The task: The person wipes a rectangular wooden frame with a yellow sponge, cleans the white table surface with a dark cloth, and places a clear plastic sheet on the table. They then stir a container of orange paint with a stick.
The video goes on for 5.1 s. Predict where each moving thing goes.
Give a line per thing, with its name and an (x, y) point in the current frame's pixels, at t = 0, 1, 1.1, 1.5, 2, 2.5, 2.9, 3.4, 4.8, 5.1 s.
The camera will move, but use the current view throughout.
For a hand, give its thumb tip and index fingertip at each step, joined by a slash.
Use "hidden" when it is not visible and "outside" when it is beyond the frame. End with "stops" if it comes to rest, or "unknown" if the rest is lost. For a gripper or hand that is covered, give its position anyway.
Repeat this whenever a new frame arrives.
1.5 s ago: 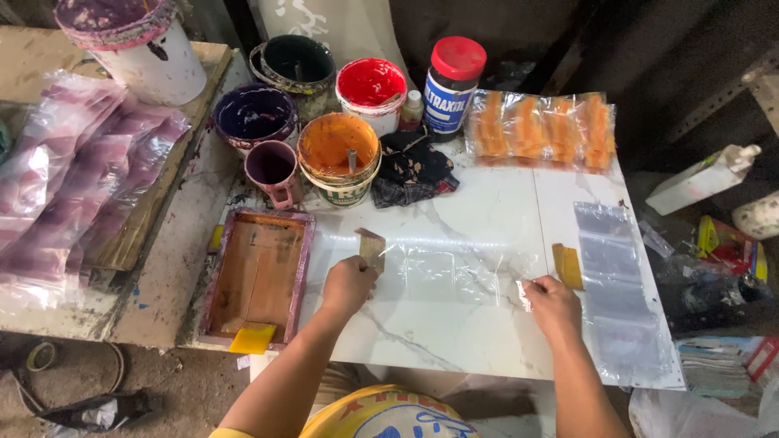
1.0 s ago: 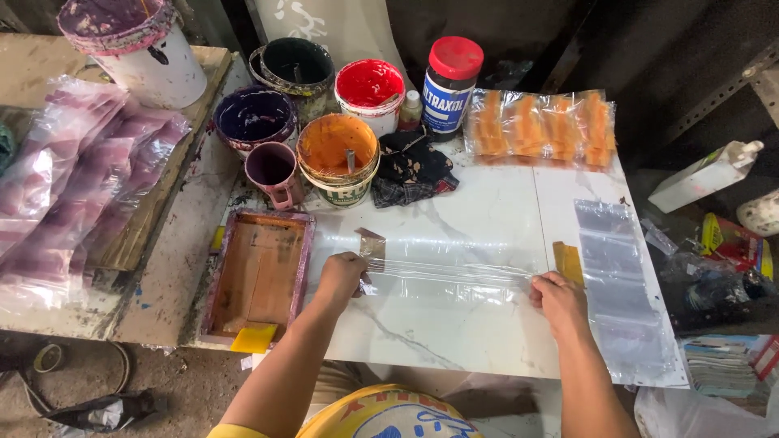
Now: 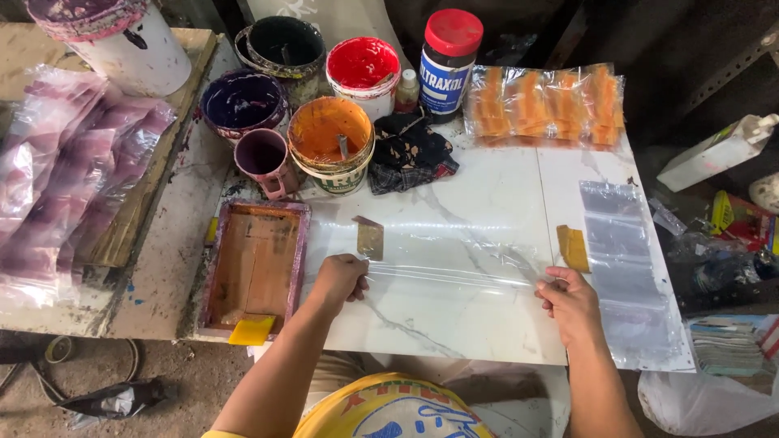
clear plastic sheet: (450, 268) (454, 274) (453, 274) (463, 275) (470, 278) (469, 280) (464, 280) (465, 277) (438, 276) (442, 280)
left hand: (365, 270)/(368, 275) (362, 287)/(365, 290) (362, 288)/(365, 291) (368, 286)/(369, 299) (376, 278)/(367, 291) (375, 278)/(362, 282) (376, 284)/(366, 283) (375, 284)/(368, 288) (346, 280)/(341, 287) (357, 279)/(341, 273)
right hand: (539, 284)/(548, 272) (544, 303)/(550, 294) (545, 302)/(551, 293) (555, 297)/(559, 293) (567, 301)/(568, 296) (566, 306)/(565, 299) (563, 307)/(566, 300) (559, 307)/(564, 302) (534, 305)/(537, 298) (536, 308)/(540, 302)

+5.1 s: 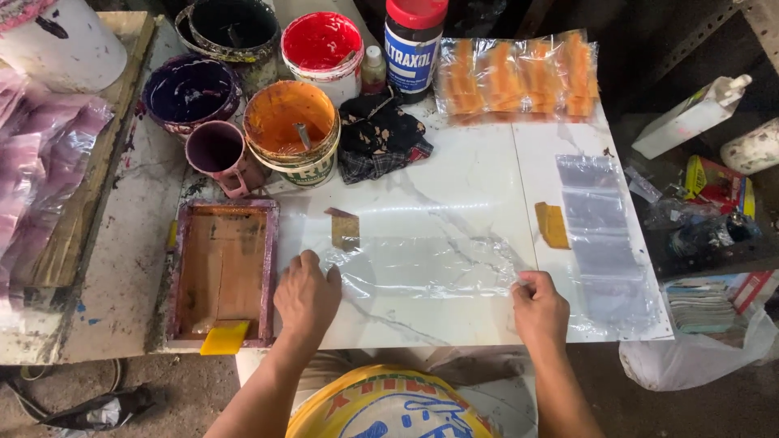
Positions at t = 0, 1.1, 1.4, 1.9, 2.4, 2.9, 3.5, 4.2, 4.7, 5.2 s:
left hand: (334, 274)/(317, 269) (415, 315)/(402, 271) (469, 322)/(464, 279) (435, 282)/(419, 241) (415, 271)/(402, 233) (499, 277)/(472, 236) (353, 256)/(310, 233) (524, 279)/(502, 231) (452, 282)/(437, 233) (397, 262)/(381, 237)
right hand: (518, 289)/(521, 282) (477, 282)/(492, 250) (491, 268)/(504, 243) (495, 274)/(500, 252) (501, 271)/(506, 251) (507, 274)/(510, 252) (504, 270)/(507, 251) (496, 288)/(494, 263) (487, 278)/(496, 253) (488, 247)/(495, 243)

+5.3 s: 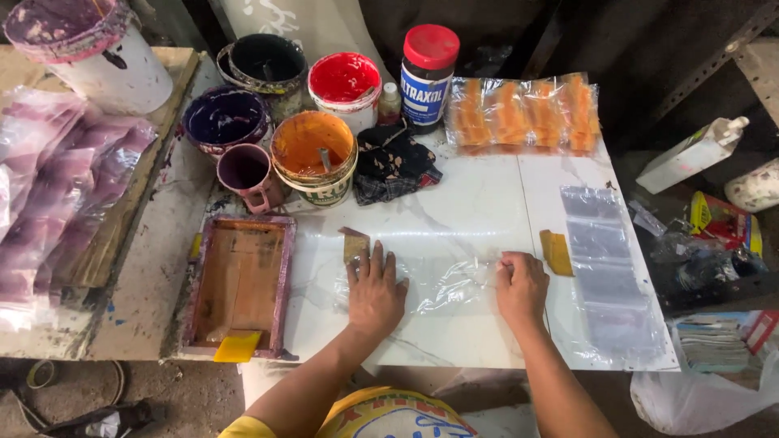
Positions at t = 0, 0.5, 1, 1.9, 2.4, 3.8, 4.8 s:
left hand: (405, 281)/(391, 255) (406, 282)/(391, 258) (406, 283)/(392, 258) (407, 282)/(391, 256) (462, 289)/(447, 248) (357, 251)/(349, 224) (417, 282)/(401, 245)
right hand: (498, 265)/(503, 264) (513, 273)/(523, 251) (515, 272)/(525, 256) (510, 299)/(523, 276) (514, 299)/(523, 284) (490, 300)/(492, 276) (491, 299)/(493, 277)

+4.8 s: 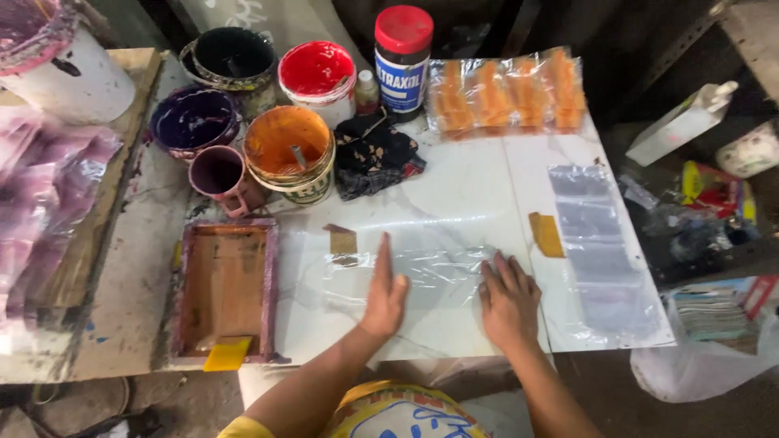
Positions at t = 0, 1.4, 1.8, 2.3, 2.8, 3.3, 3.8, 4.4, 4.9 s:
clear plastic sheet: (419, 280) (418, 281) (413, 279) (415, 280) (416, 273) (394, 292) (407, 279) stops
rectangular wooden screen frame: (226, 291) (226, 291) (226, 291) (226, 291) (226, 291) (226, 291) (229, 289) (236, 302) (365, 292)
yellow squeegee: (228, 354) (228, 354) (228, 354) (228, 354) (228, 354) (228, 354) (228, 354) (255, 363) (377, 363)
left hand: (403, 276)/(386, 239) (392, 277)/(364, 239) (380, 271)/(372, 245) (377, 273)/(374, 246) (378, 271)/(371, 245) (317, 302)/(290, 278) (179, 325)/(176, 326) (182, 346)/(190, 338) (313, 332)/(315, 323)
right hand: (482, 287)/(483, 265) (483, 286)/(489, 263) (467, 296)/(474, 270) (480, 287)/(497, 258) (478, 285)/(493, 273) (428, 315)/(428, 293) (276, 330)/(286, 292) (288, 331)/(288, 296) (414, 334)/(416, 302)

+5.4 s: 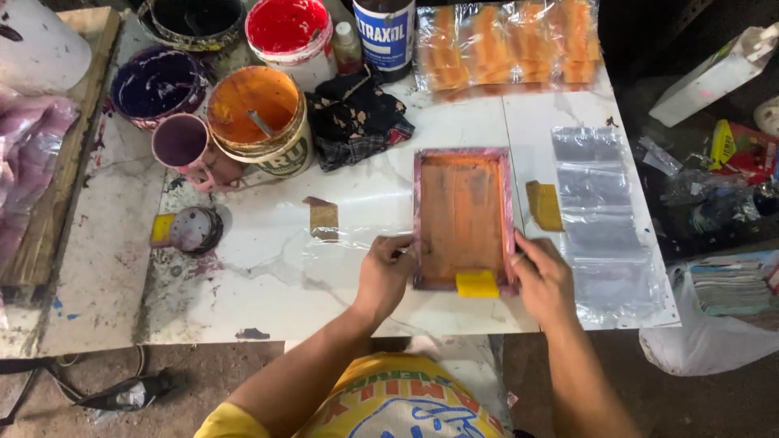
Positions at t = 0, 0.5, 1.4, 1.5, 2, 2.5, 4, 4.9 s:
rectangular wooden screen frame: (463, 220) (478, 199) (476, 224) (477, 226) (477, 239) (479, 245) stops
yellow squeegee: (477, 283) (495, 255) (497, 284) (498, 285) (498, 298) (500, 305) stops
left hand: (413, 253)/(415, 240) (428, 231)/(431, 218) (426, 260)/(431, 245) (426, 260)/(430, 246) (425, 273)/(431, 258) (427, 282)/(431, 266) (425, 286)/(429, 269) (391, 361)/(397, 383)
right hand: (512, 260)/(514, 237) (527, 230)/(527, 211) (532, 256)/(530, 236) (533, 258)/(530, 238) (537, 269)/(533, 250) (537, 276)/(533, 257) (548, 279)/(546, 260) (554, 273)/(555, 255)

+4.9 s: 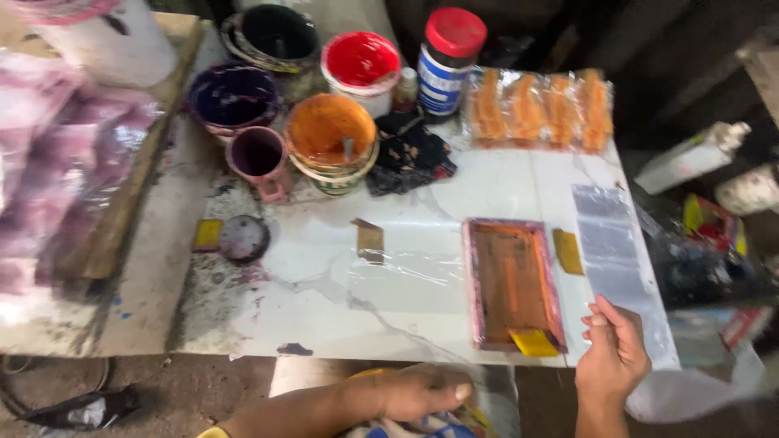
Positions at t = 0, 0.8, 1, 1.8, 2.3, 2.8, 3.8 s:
orange paint bucket: (331, 141) (340, 149) (355, 167) (408, 264) (432, 294) (430, 294) (421, 282)
paint stirring stick: (348, 150) (348, 150) (348, 150) (429, 325) (458, 378) (460, 333) (441, 321)
left hand: (464, 387)/(451, 410) (324, 197)/(335, 201) (312, 195)/(337, 193) (329, 249)/(392, 233) (361, 255)/(423, 246) (368, 250)/(423, 243) (354, 243)/(409, 237)
right hand: (599, 316)/(600, 300) (359, 176)/(368, 166) (367, 198)/(378, 180) (443, 361)/(482, 305) (458, 397)/(462, 367) (457, 345)/(459, 338) (445, 339)/(443, 329)

